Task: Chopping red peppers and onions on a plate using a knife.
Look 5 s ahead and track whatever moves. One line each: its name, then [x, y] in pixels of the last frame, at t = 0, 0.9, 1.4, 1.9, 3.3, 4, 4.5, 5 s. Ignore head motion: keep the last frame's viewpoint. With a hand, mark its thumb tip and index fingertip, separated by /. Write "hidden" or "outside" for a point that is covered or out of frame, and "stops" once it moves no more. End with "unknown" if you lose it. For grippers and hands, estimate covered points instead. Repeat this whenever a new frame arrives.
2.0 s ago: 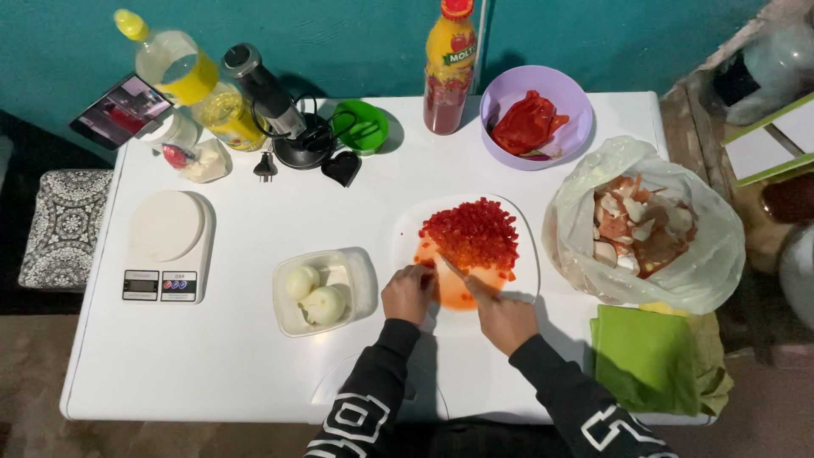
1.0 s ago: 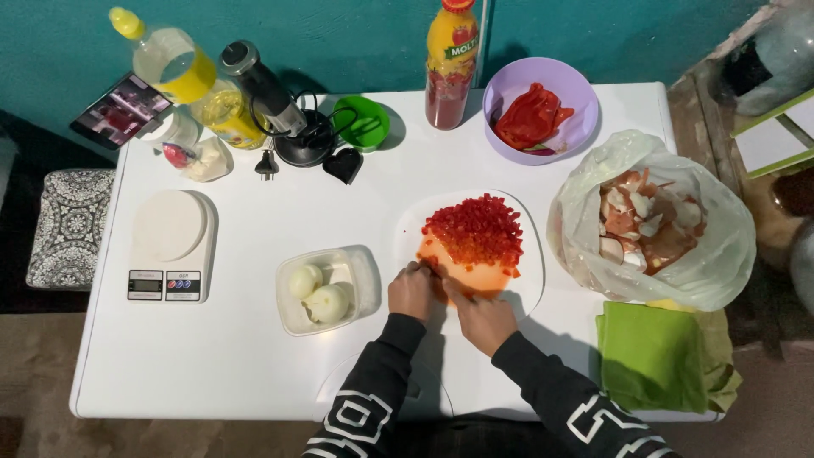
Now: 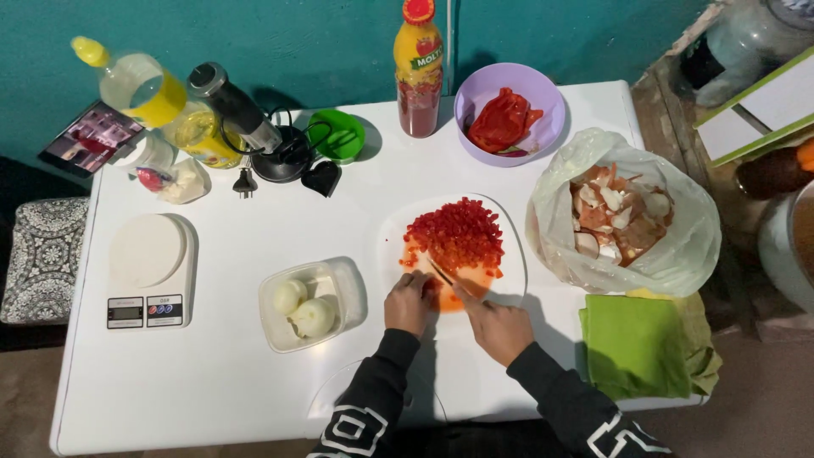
blue-handled knife: [448, 279] [455, 301] [456, 263] [454, 271] [492, 272] [468, 298] [464, 292] [464, 292]
plastic bag of peels and scraps: [623, 216] [623, 216] [623, 216] [623, 216] [623, 216] [623, 216] [623, 216] [637, 159]
bunch of red pepper strips: [430, 286] [429, 286] [416, 249] hidden hidden hidden hidden hidden
left hand: [429, 289]/[428, 276] [427, 288]/[425, 283] [399, 275]/[404, 254] [418, 262]/[417, 259] [458, 256]/[456, 261] [435, 299]/[417, 266] [417, 311]/[393, 270] [411, 314]/[391, 272]
right hand: [471, 311]/[459, 280] [485, 328]/[466, 303] [478, 283]/[464, 264] [473, 295]/[462, 277] [510, 292]/[498, 269] [486, 317]/[473, 297] [552, 289]/[566, 257] [574, 219]/[594, 183]

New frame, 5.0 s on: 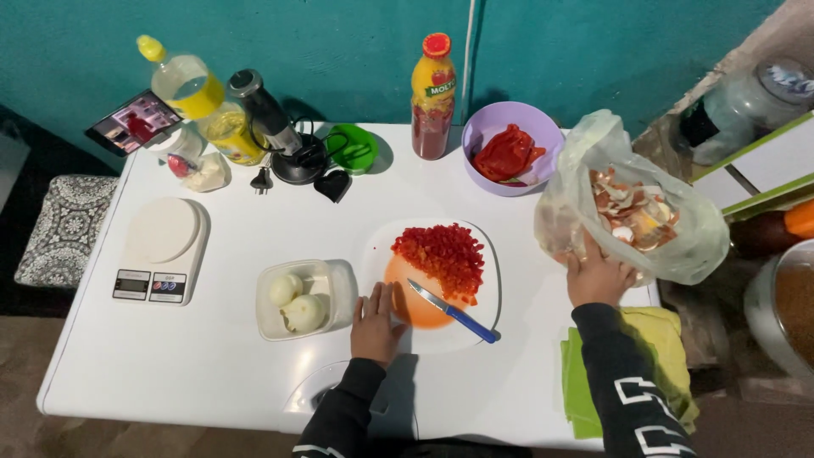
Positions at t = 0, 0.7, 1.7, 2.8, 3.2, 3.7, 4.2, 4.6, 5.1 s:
blue-handled knife: [453, 312] [444, 310] [465, 299] [436, 320] [428, 317] [428, 316] [435, 321] [451, 328] [456, 332]
peeled onion, cut down to a half: [304, 313] [298, 300] [297, 289] [410, 303] [410, 301] [406, 302] [411, 300] stops
left hand: [402, 325]/[389, 283] [319, 309]/[324, 285] [291, 322]/[303, 273] [417, 323]/[398, 295] [412, 318]/[395, 295] [404, 324]/[410, 289] [402, 322]/[414, 289] [409, 318]/[414, 285] [425, 313]/[418, 283]
right hand: [568, 258]/[589, 225] [471, 327]/[469, 312] [480, 319]/[486, 310] [449, 341]/[456, 334] [440, 338]/[446, 330] [435, 332]/[442, 325] [444, 336]/[453, 333] [459, 343]/[469, 343] [468, 352]/[479, 350]

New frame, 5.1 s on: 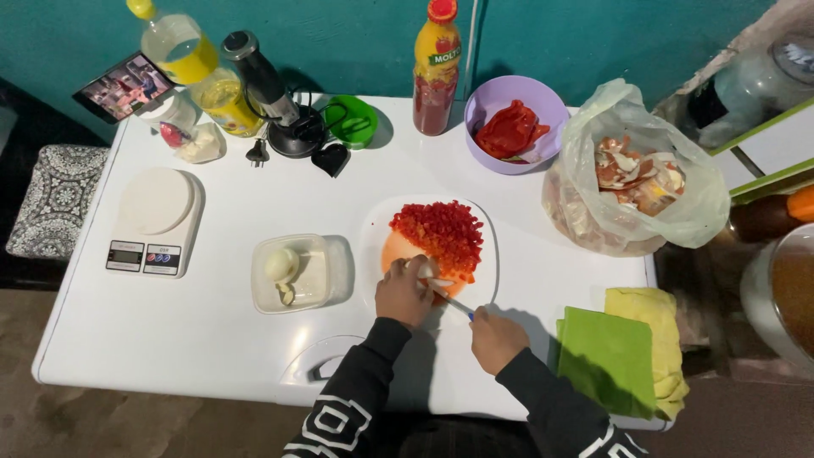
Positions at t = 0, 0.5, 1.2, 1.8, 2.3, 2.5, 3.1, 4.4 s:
blue-handled knife: [460, 307] [478, 300] [480, 296] [438, 270] [435, 273] [432, 276] [444, 269] [461, 291]
peeled onion, cut down to a half: [421, 272] [412, 284] [412, 284] [416, 287] [402, 258] stops
peeled onion half: hidden [414, 257] [300, 277] [310, 277] stops
left hand: [430, 288]/[423, 257] [423, 254]/[413, 244] [315, 273]/[303, 268] [413, 303]/[415, 272] [410, 271]/[394, 245] [410, 287]/[408, 269] [425, 294]/[429, 283] [431, 289]/[434, 277]
right hand: [473, 326]/[483, 324] [486, 316]/[497, 315] [481, 310]/[491, 313] [440, 294]/[448, 274] [446, 291]/[458, 294] [444, 289]/[452, 291] [440, 287]/[448, 282] [478, 324]/[461, 284]

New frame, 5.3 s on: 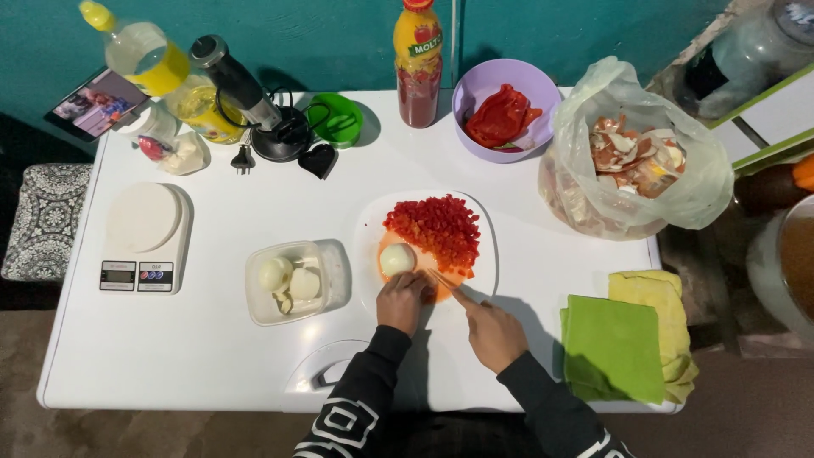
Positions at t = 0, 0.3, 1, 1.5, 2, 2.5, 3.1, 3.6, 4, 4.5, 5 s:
blue-handled knife: [450, 288] [447, 292] [449, 294] [437, 292] [445, 286] [433, 297] [445, 297] [435, 301] [427, 295] [446, 284] [441, 281]
left hand: [419, 289]/[426, 281] [426, 289]/[426, 285] [427, 287]/[420, 280] [422, 290]/[423, 282] [416, 295]/[420, 288] [415, 294]/[414, 288] [417, 294]/[416, 290] [415, 296]/[412, 289] [418, 296]/[415, 294] [425, 282]/[421, 281] [403, 280]/[401, 250]
right hand: [471, 319]/[454, 287] [467, 328]/[450, 292] [469, 328]/[455, 295] [456, 324]/[440, 291] [467, 321]/[452, 285] [455, 333]/[440, 299] [477, 334]/[456, 299] [454, 332]/[439, 298] [449, 324]/[434, 291] [470, 310]/[454, 280] [461, 309]/[447, 279]

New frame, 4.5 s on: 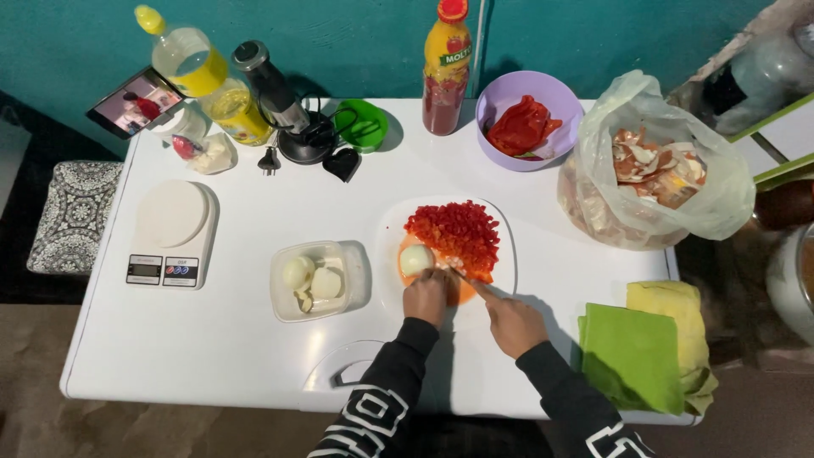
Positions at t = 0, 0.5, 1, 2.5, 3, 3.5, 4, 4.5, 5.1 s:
blue-handled knife: [468, 281] [464, 278] [462, 276] [450, 277] [464, 298] [479, 283] [476, 288] stops
peeled onion, cut down to a half: [416, 260] [426, 259] [423, 269] [429, 266] stops
left hand: [446, 279]/[442, 278] [426, 275]/[425, 246] [423, 289]/[429, 255] [439, 288]/[441, 257] stops
right hand: [491, 308]/[476, 278] [482, 306]/[470, 276] [482, 308]/[469, 279] [469, 304]/[450, 277] [487, 332]/[472, 296] [489, 314]/[493, 276] [483, 315]/[490, 277] [485, 317]/[492, 278] [486, 321]/[492, 280]

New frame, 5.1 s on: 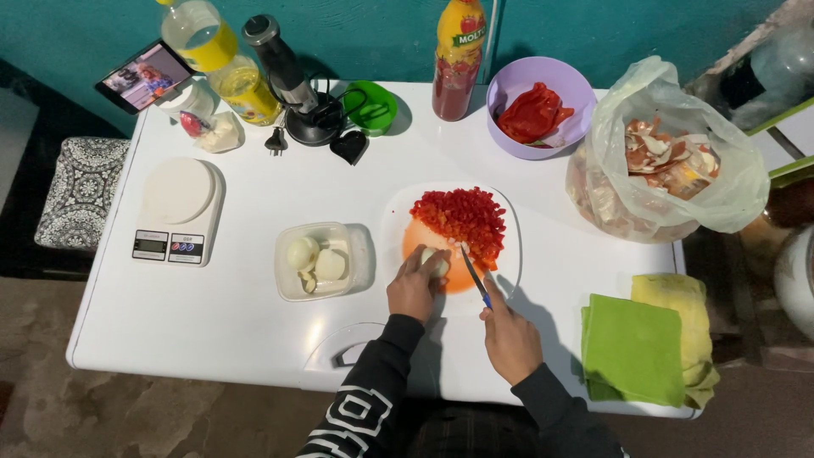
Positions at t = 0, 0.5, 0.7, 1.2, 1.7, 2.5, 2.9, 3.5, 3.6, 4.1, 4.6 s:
blue-handled knife: [480, 284] [478, 286] [478, 286] [477, 286] [477, 285] [469, 282] [468, 278] [458, 283] [451, 277] [440, 275] [445, 283]
left hand: [440, 277]/[442, 253] [438, 276]/[441, 252] [439, 276]/[441, 251] [440, 276]/[442, 251] [441, 276]/[441, 250] [438, 276]/[440, 256] [440, 275]/[442, 253] [441, 278]/[422, 250] [440, 279]/[421, 251] [434, 276]/[419, 252] [425, 283]/[436, 251]
right hand: [486, 315]/[493, 274] [484, 316]/[490, 278] [484, 316]/[491, 278] [485, 317]/[490, 278] [489, 320]/[487, 277] [479, 312]/[476, 278] [479, 309]/[477, 274] [472, 311]/[463, 279] [466, 309]/[457, 278] [462, 307]/[445, 270] [454, 306]/[461, 288]

